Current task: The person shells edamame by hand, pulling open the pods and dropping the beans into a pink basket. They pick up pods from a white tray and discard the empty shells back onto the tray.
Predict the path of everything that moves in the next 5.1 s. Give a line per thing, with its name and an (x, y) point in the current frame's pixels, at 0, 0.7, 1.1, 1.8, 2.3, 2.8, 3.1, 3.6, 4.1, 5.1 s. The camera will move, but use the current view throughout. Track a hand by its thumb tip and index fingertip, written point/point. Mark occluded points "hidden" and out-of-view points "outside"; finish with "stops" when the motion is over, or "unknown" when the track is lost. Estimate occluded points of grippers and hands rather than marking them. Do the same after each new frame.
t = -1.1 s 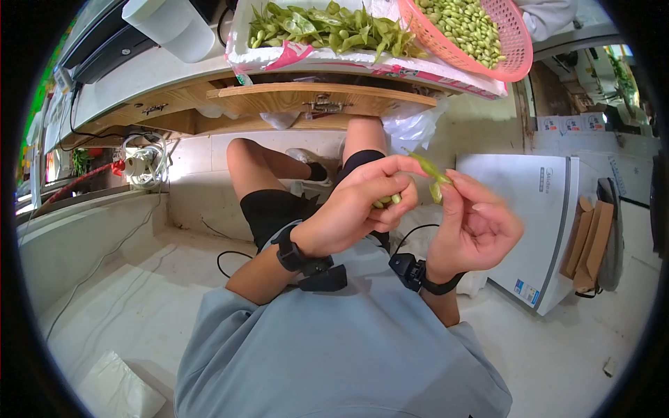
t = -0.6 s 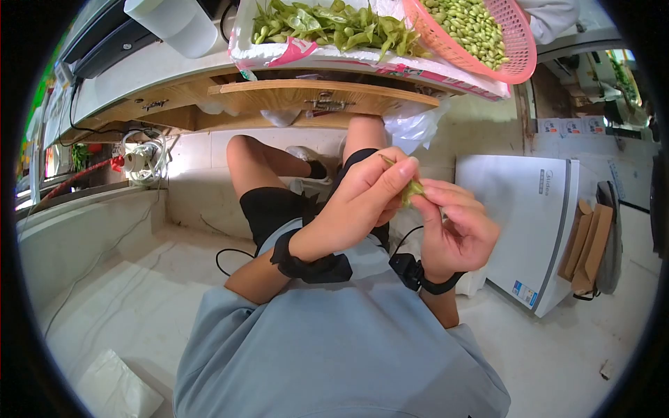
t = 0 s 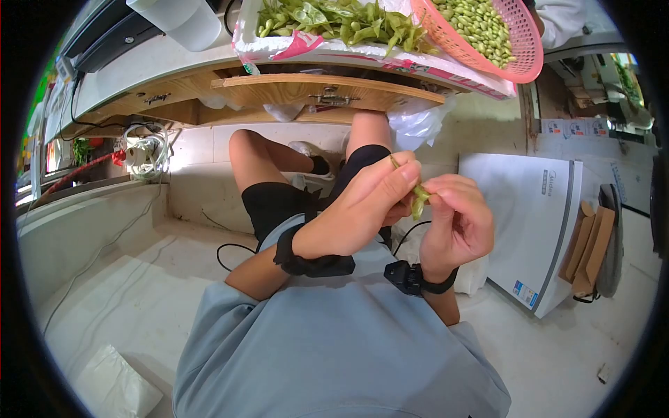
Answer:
green edamame pod: (417, 194) (423, 196) (406, 175) (408, 194) (398, 201) (418, 207) (410, 194) (413, 189) (419, 183) (405, 180)
left hand: (412, 165)/(406, 195) (410, 176)/(408, 200) (413, 177)/(410, 190) (426, 218)/(417, 217) (414, 222)/(409, 225) (408, 186)/(399, 215) (398, 161)/(403, 198) (400, 168)/(402, 197) (403, 175)/(411, 191) (390, 163)/(395, 190)
right hand: (431, 190)/(446, 190) (443, 181)/(465, 178) (421, 185)/(443, 168) (425, 204)/(472, 226) (412, 213)/(474, 229) (421, 204)/(472, 226) (412, 200)/(456, 229) (427, 188)/(468, 211) (441, 184)/(467, 201) (422, 183)/(413, 175)

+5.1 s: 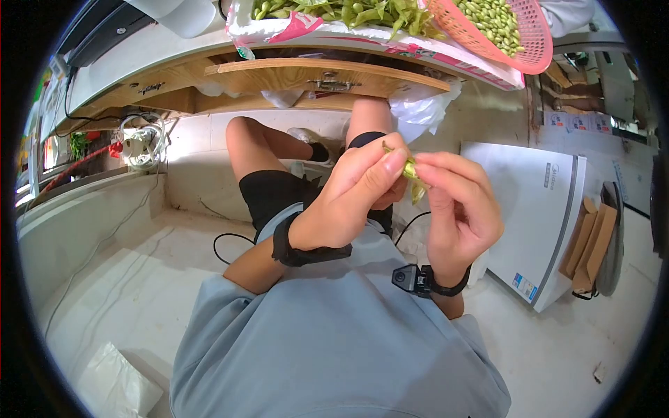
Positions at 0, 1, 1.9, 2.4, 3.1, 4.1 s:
green edamame pod: (411, 172) (418, 185) (425, 179) (432, 178) (418, 174) (408, 132)
left hand: (395, 153)/(400, 182) (411, 163)/(410, 194) (416, 153)/(412, 185) (426, 161)/(422, 190) (413, 146)/(414, 175) (389, 130)/(402, 152)
right hand: (429, 176)/(420, 167) (427, 187)/(432, 169) (436, 160)/(436, 159) (446, 162)/(441, 161) (423, 169)/(428, 148) (384, 187)/(397, 168)

